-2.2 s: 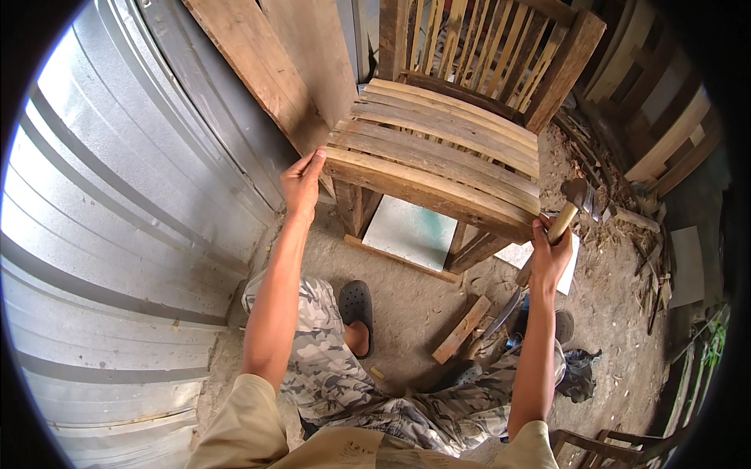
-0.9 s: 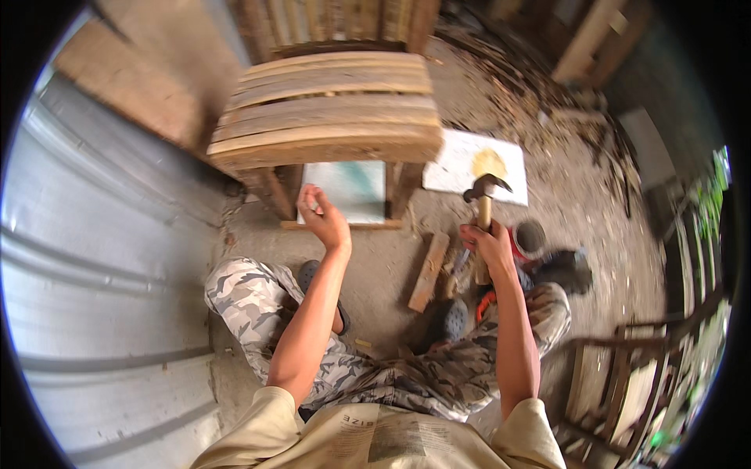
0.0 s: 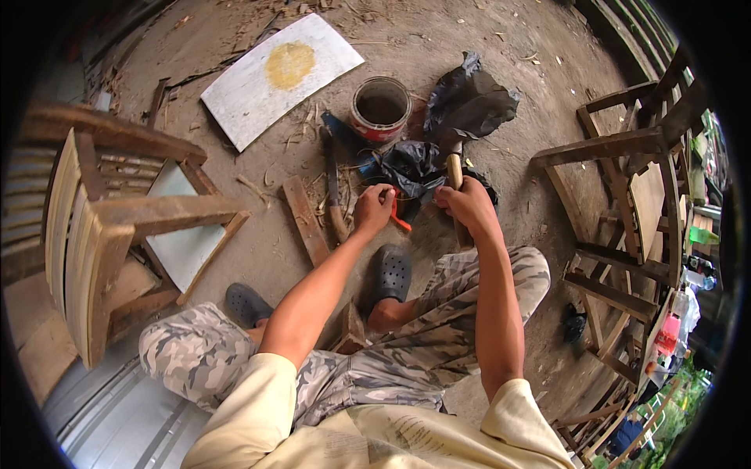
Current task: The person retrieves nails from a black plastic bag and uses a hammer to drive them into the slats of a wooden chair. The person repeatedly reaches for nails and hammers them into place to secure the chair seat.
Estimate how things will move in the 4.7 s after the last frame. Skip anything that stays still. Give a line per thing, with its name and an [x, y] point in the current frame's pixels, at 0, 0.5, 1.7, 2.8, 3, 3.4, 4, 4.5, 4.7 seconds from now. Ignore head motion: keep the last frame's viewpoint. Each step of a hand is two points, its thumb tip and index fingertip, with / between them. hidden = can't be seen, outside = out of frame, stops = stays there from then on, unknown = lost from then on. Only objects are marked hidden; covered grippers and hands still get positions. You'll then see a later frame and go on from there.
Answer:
claw hammer with wooden handle: [454, 176] [464, 174] [372, 158] [276, 262] [301, 253] stops
black plastic bag of nails: [411, 166] [420, 161] [330, 189] [252, 284] [265, 279] [268, 269] [277, 276] [273, 278] [271, 281]
left hand: [391, 191]/[390, 188] [412, 172]/[410, 157] [318, 199]/[315, 197] [274, 275]/[269, 265] [262, 275]/[258, 263] [267, 268]/[264, 259] [285, 270]/[274, 269] [279, 271]/[275, 272] [277, 273]/[275, 270]
right hand: [441, 192]/[445, 195] [450, 189]/[458, 195] [363, 179]/[374, 168] [280, 275]/[284, 264] [306, 270]/[308, 259] [306, 262]/[309, 252] stops

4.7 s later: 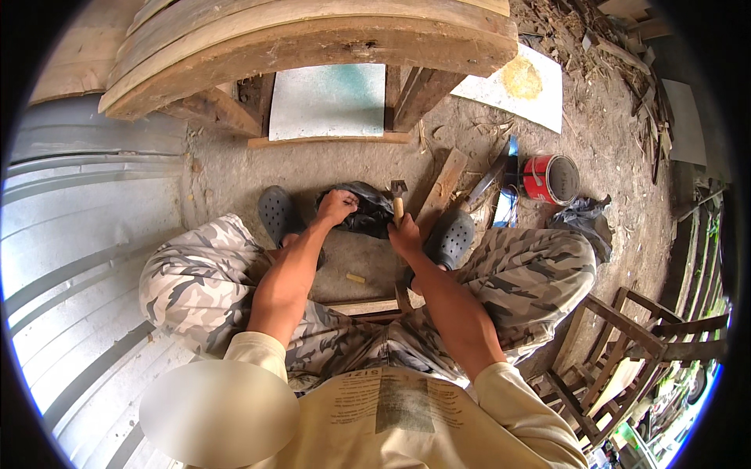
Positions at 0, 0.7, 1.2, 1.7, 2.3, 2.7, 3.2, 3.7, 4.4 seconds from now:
claw hammer with wooden handle: [398, 208] [397, 206] [396, 206] [395, 207] [401, 173] [419, 169] [388, 168] [145, 25] [163, 28]
small metal nail: [351, 204] [349, 196] [350, 199] [359, 191] [372, 179] [385, 180] [312, 153] [121, 87] [140, 82]
left hand: [357, 205]/[355, 200] [352, 194]/[354, 197] [352, 196]/[355, 196] [353, 207]/[351, 206] [370, 176]/[372, 170] [386, 187]/[388, 180] [320, 159]/[319, 150] [118, 91]/[122, 85] [137, 80]/[142, 73]
right hand: [389, 223]/[400, 219] [387, 222]/[399, 219] [386, 223]/[398, 218] [386, 221]/[398, 218] [378, 186]/[388, 182] [397, 181]/[407, 178] [372, 183]/[390, 172] [170, 51]/[175, 20] [178, 61]/[191, 26]

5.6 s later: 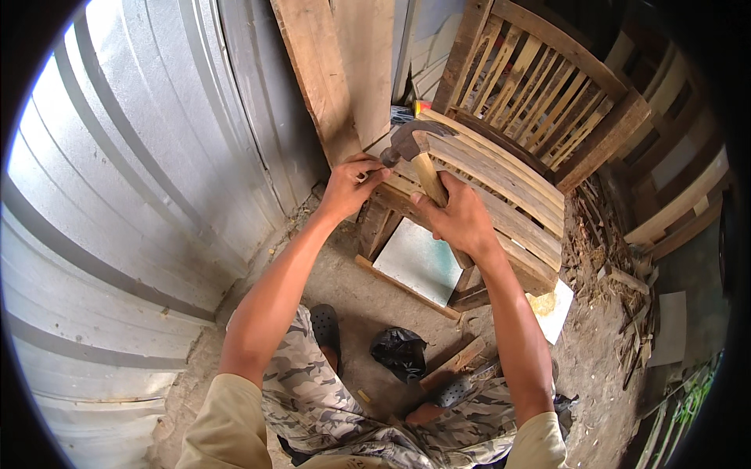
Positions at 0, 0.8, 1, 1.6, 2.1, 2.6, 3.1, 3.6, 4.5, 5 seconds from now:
claw hammer with wooden handle: [427, 176] [435, 158] [436, 152] [430, 159] [429, 161] [428, 162] [438, 137] [431, 154] [431, 168] [459, 146]
left hand: [391, 172]/[389, 167] [393, 174]/[391, 169] [392, 174]/[390, 170] [390, 174]/[389, 169] [384, 167]/[385, 165] [378, 167]/[376, 171] stops
right hand: [421, 197]/[437, 196] [434, 185]/[447, 175] [437, 183]/[448, 177] [431, 189]/[442, 173] [434, 188]/[444, 175] [437, 182]/[445, 172] [446, 163]/[451, 155] [438, 177]/[446, 164] [437, 190]/[446, 179] [445, 179]/[454, 171]

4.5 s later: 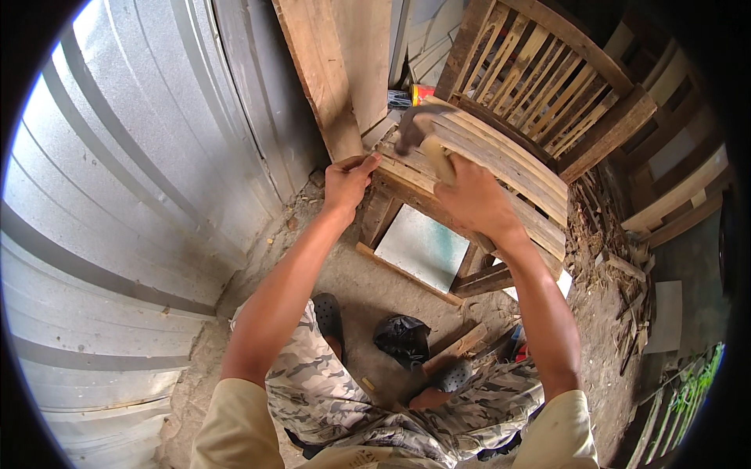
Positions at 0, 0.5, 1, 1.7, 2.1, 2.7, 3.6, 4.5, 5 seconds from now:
claw hammer with wooden handle: [438, 158] [466, 136] [434, 163] [461, 291] [450, 337] [467, 335] [421, 360] stops
left hand: [379, 157]/[378, 161] [380, 153]/[380, 161] [378, 154]/[379, 163] [423, 197]/[426, 169] [463, 227]/[456, 190] [426, 317]/[437, 311] [387, 328]/[388, 325] stops
right hand: [444, 180]/[452, 170] [452, 170]/[461, 161] [445, 193]/[451, 172] [461, 314]/[467, 304] [453, 353]/[458, 344] [465, 353]/[468, 348] [430, 377]/[431, 369] [430, 379]/[430, 375] [431, 380]/[433, 376]

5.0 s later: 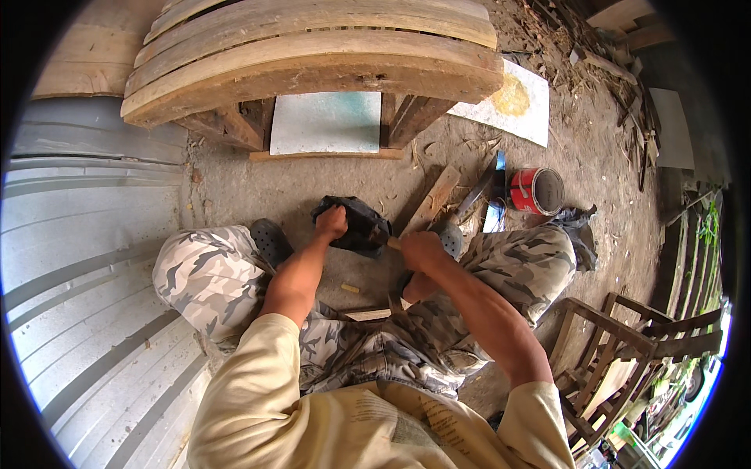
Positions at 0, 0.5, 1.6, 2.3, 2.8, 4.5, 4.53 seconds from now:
claw hammer with wooden handle: [394, 243] [393, 238] [402, 240] [394, 229] [423, 195] [531, 65] [532, 65]
small metal nail: hidden [339, 214] [343, 219] [347, 213] [363, 194] hidden hidden
left hand: [343, 218]/[340, 213] [346, 217]/[343, 215] [344, 217]/[347, 213] [352, 217]/[354, 217] [370, 192]/[371, 188] [128, 95]/[133, 92] [128, 96]/[133, 93]
right hand: [409, 259]/[410, 252] [412, 256]/[410, 248] [419, 258]/[417, 250] [411, 247]/[409, 240] [429, 218]/[441, 207] [496, 50]/[507, 54] [495, 50]/[506, 54]

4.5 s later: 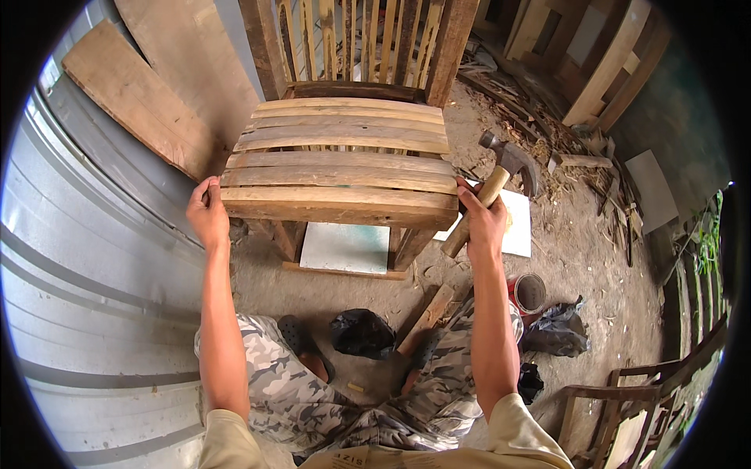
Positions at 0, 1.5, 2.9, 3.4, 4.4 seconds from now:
claw hammer with wooden handle: [489, 192] [491, 196] [501, 192] [485, 183] [491, 171]
left hand: [213, 179]/[214, 178] [431, 172]/[426, 167] stops
right hand: [464, 187]/[472, 188] [467, 195]/[470, 195] [481, 202]/[488, 210] [472, 199]/[494, 202] [477, 197]/[493, 197]

